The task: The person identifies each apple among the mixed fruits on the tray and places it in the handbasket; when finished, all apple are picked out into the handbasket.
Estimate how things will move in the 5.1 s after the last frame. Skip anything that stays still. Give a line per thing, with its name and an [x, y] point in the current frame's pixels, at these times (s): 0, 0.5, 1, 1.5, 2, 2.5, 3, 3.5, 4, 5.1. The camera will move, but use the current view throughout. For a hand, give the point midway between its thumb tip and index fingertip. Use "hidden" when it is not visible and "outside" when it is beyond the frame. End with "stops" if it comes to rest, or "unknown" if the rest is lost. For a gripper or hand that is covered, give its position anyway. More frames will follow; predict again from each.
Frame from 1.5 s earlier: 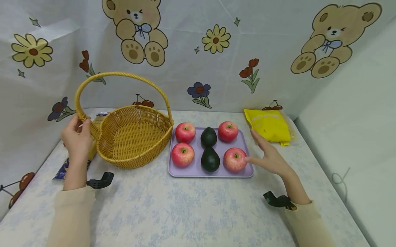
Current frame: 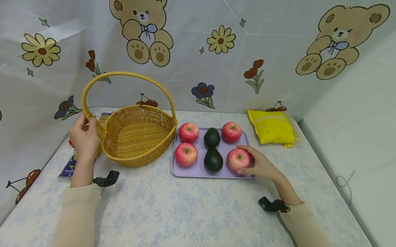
red apple: [238, 161] [238, 156] [206, 137] [152, 128] [133, 129] [133, 134] [131, 131] [129, 129] stops
right hand: [240, 158] [240, 154] [207, 135] [153, 125] [134, 128] [134, 132] [137, 130] [137, 129] [136, 128] [210, 114]

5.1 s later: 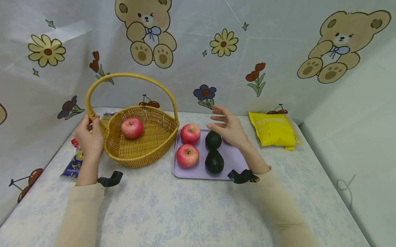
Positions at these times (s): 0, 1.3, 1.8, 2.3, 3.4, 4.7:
red apple: [232, 134] [232, 134] [232, 134] [232, 134] [233, 134] [219, 127]
right hand: [213, 116] [248, 120] [242, 123] [239, 127] [236, 130] [221, 124]

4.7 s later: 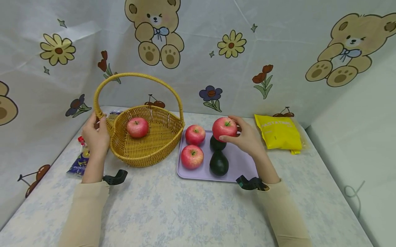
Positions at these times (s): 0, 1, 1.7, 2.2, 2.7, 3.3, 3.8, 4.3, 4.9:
red apple: [225, 129] [159, 128] [139, 138] [137, 141] [135, 143] stops
right hand: [227, 125] [160, 125] [140, 138] [137, 141] [137, 141] [136, 139] [145, 138] [182, 140] [203, 139]

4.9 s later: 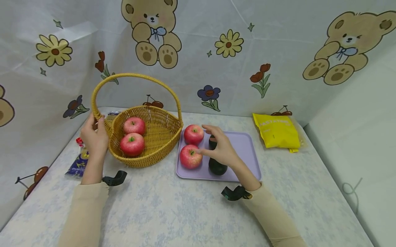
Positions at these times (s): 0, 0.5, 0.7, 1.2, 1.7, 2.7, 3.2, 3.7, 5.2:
red apple: [191, 157] [191, 157] [191, 157] [191, 157] [191, 157] [190, 157] [191, 156] [193, 145] [150, 122]
right hand: [202, 138] [199, 143] [199, 144] [197, 147] [195, 151] [193, 156] [194, 155] [197, 143] [153, 119]

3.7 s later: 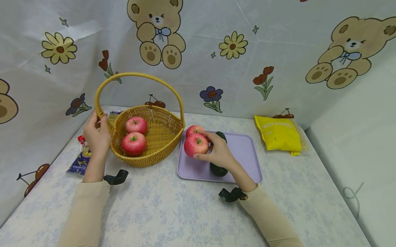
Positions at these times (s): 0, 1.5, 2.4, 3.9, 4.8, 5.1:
red apple: [196, 145] [153, 122] [155, 125] stops
right hand: [199, 144] [156, 119] [159, 121] [170, 123] [197, 120] [196, 123]

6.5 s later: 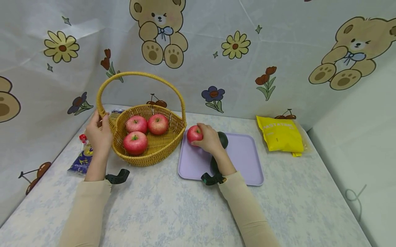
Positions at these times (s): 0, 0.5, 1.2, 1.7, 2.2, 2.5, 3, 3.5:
red apple: [196, 135] [196, 132] [183, 122] [162, 129] [159, 137] [159, 138] [157, 139] [156, 140]
right hand: [197, 133] [197, 129] [182, 121] [160, 128] [158, 134] [159, 137] stops

